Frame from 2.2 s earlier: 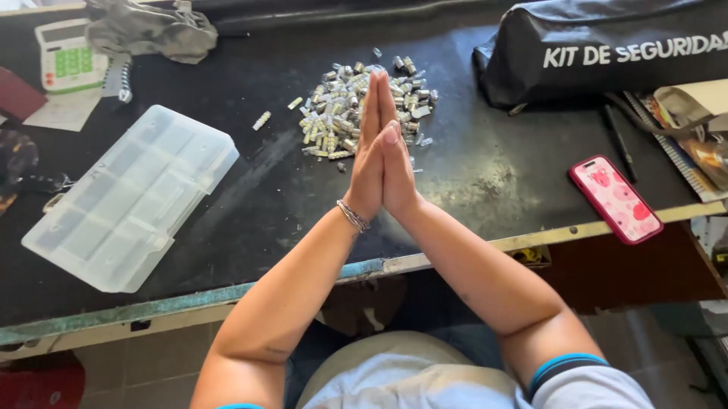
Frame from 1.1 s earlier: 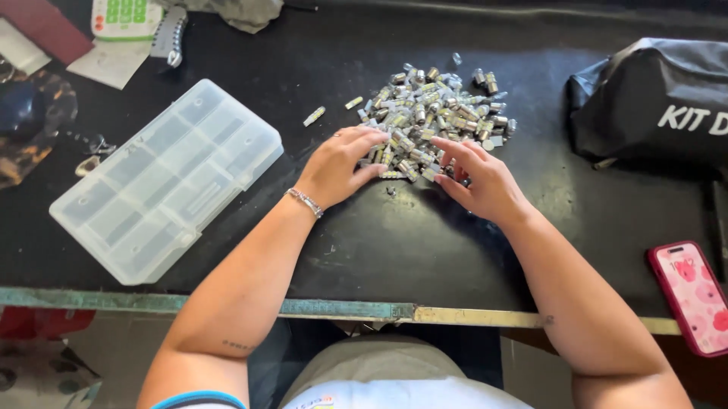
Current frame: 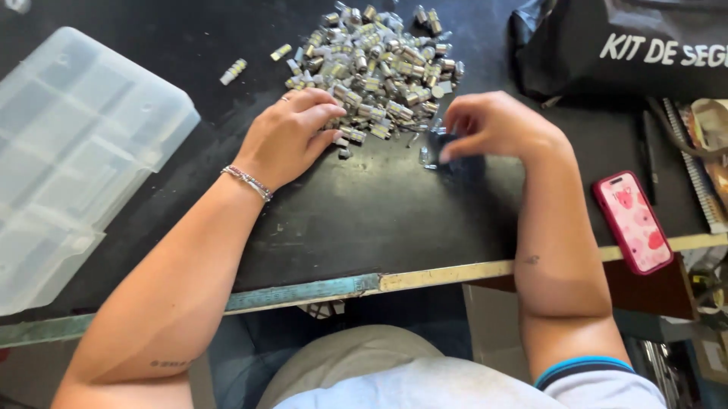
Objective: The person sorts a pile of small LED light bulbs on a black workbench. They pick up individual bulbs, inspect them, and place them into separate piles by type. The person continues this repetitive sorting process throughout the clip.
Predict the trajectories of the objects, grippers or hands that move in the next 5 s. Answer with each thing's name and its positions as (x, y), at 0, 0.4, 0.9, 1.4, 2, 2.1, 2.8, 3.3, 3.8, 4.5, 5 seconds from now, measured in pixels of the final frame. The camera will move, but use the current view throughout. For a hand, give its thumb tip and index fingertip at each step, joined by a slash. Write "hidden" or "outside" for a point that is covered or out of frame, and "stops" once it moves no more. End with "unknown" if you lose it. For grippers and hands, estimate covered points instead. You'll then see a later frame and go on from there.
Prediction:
LED bulb with metal base: hidden hidden hidden hidden (445, 90) (442, 95) (434, 97) (391, 154) (369, 145) hidden hidden
LED bulb with metal base: hidden hidden hidden hidden hidden hidden (326, 105) (376, 161) (352, 149) hidden hidden
LED bulb with metal base: hidden hidden hidden hidden hidden hidden hidden hidden hidden (404, 134) (422, 102)
left hand: (335, 130)/(341, 111) (353, 150)/(348, 94) (341, 147)/(345, 122) (353, 146)/(354, 102) (351, 142)/(359, 122) (351, 142)/(363, 121) (314, 81)/(336, 91) (379, 141)/(383, 138) (384, 158)/(381, 129) (259, 128)/(260, 115) (263, 127)/(254, 112)
right hand: (443, 162)/(450, 136) (399, 162)/(397, 134) (403, 131)/(405, 125) (428, 141)/(427, 116) (456, 80)/(435, 61) (453, 83)/(434, 75) (445, 86)/(432, 82) (391, 153)/(387, 134) (386, 139)/(385, 121) (391, 156)/(387, 122) (437, 112)/(424, 79)

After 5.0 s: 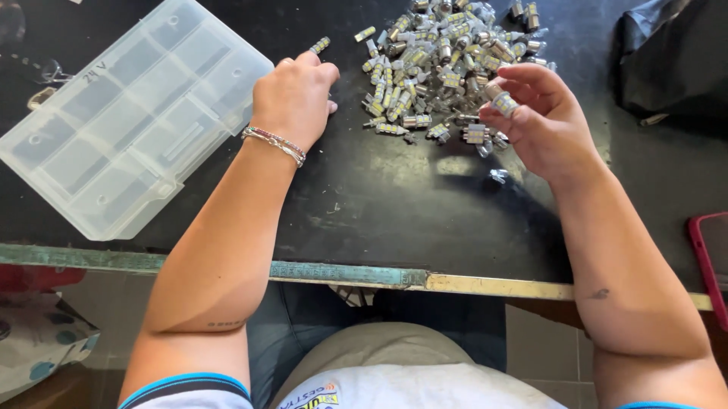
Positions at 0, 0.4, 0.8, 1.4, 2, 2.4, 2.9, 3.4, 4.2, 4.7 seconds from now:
LED bulb with metal base: (500, 100) (488, 116) (454, 138) hidden hidden hidden hidden hidden hidden (330, 11)
LED bulb with metal base: hidden hidden hidden hidden (421, 123) (431, 118) (443, 115) (440, 121) (443, 119) (441, 126)
left hand: (329, 107)/(324, 91) (439, 144)/(449, 94) (451, 148)/(455, 120) (337, 83)/(338, 80) (286, 75)/(329, 65) (294, 86)/(339, 67) (320, 91)/(327, 88) (328, 47)/(334, 50) outside (450, 138)/(447, 117)
right hand: (516, 113)/(507, 76) (510, 123)/(483, 101) (471, 149)/(454, 105) (465, 118)/(460, 108) (426, 133)/(420, 118) (436, 123)/(430, 110) (446, 121)/(441, 106) (445, 128)/(443, 117) (449, 124)/(443, 117) (448, 136)/(446, 122)

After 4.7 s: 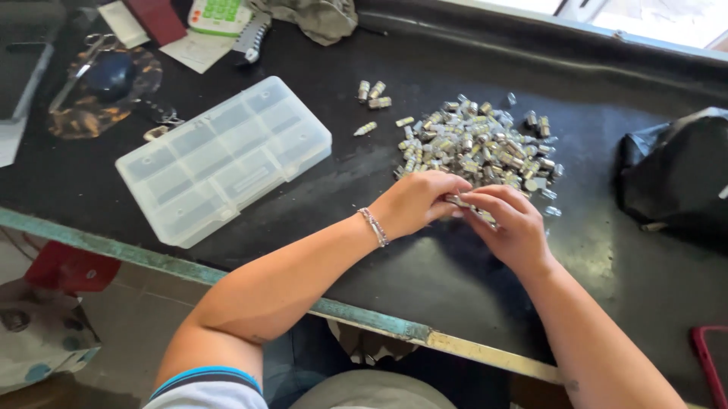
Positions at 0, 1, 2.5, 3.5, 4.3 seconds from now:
LED bulb with metal base: (457, 201) (443, 167) (373, 87) stops
left hand: (464, 212)/(463, 194) (446, 174)/(448, 156) (426, 121)/(439, 124) (430, 163)/(431, 164) (422, 144)/(435, 155)
right hand: (462, 209)/(461, 198) (465, 209)/(463, 208) (457, 220)/(451, 220) (500, 172)/(517, 148) (501, 176)/(519, 151)

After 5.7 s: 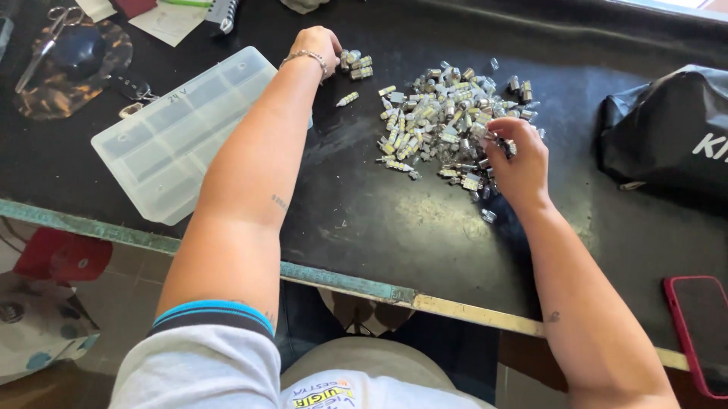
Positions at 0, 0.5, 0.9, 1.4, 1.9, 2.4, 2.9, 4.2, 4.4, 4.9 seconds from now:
LED bulb with metal base: (491, 137) (494, 135) (464, 155) (443, 161) (445, 157) hidden hidden (331, 49) stops
left hand: (336, 63)/(343, 56) (442, 114)/(444, 85) (460, 159)/(466, 142) (440, 161)/(442, 156) (445, 164)/(446, 149) (323, 49)/(331, 51) (322, 51)/(343, 31) (453, 159)/(455, 149) (459, 172)/(460, 155) (451, 163)/(452, 152)
right hand: (488, 143)/(492, 130) (501, 145)/(506, 129) (472, 167)/(478, 148) (452, 178)/(459, 145) (456, 177)/(465, 140) (463, 161)/(465, 145) (473, 152)/(470, 145) (451, 163)/(459, 139) (449, 170)/(453, 147) (459, 168)/(468, 151)

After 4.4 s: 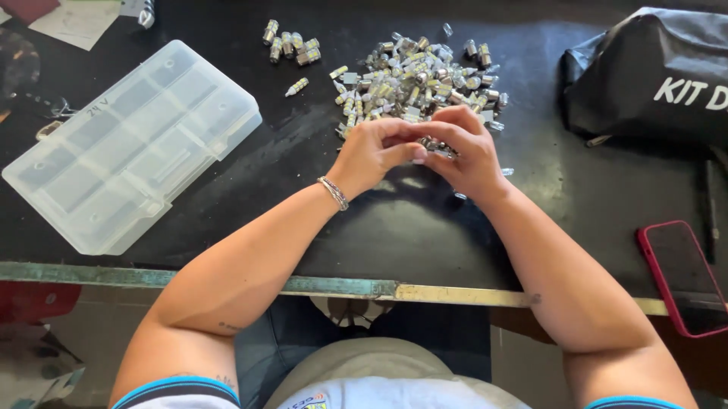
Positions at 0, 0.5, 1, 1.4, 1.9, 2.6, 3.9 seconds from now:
LED bulb with metal base: (420, 135) (424, 137) (315, 39) (299, 34) (283, 28) stops
left hand: (425, 149)/(424, 132) (415, 141)/(414, 129) (313, 41)/(313, 33) (281, 23)/(290, 17) (381, 39)/(374, 28) (410, 108)/(413, 108) (399, 86)/(384, 78)
right hand: (413, 150)/(414, 124) (424, 146)/(431, 126) (421, 144)/(415, 139) (422, 144)/(413, 141) (420, 145)/(413, 146) (433, 126)/(436, 100) (432, 137)/(428, 124)

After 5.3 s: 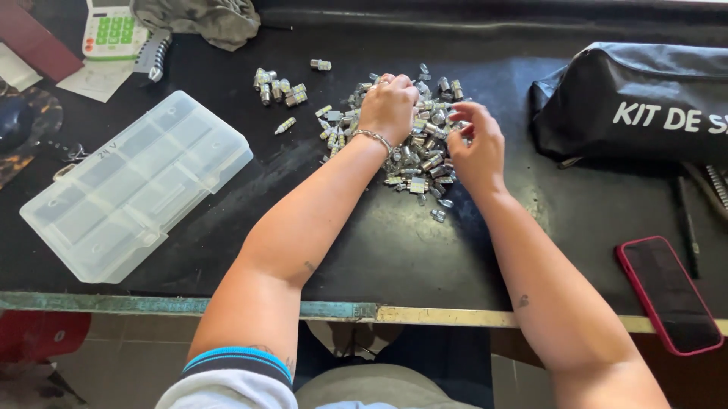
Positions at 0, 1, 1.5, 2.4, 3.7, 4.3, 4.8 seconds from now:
LED bulb with metal base: hidden (333, 119) (309, 113) (304, 74) hidden hidden hidden
LED bulb with metal base: hidden (430, 133) (431, 133) (398, 151) hidden (305, 74) (305, 74)
left hand: (415, 107)/(412, 104) (334, 125)/(335, 118) (309, 121)/(311, 110) (402, 175)/(397, 143) (317, 96)/(321, 76) (376, 158)/(365, 123) (353, 146)/(353, 141)
right hand: (458, 135)/(454, 110) (431, 142)/(435, 129) (427, 136)/(434, 125) (401, 158)/(408, 131) (457, 128)/(453, 116) (436, 138)/(439, 123) (409, 133)/(409, 108)

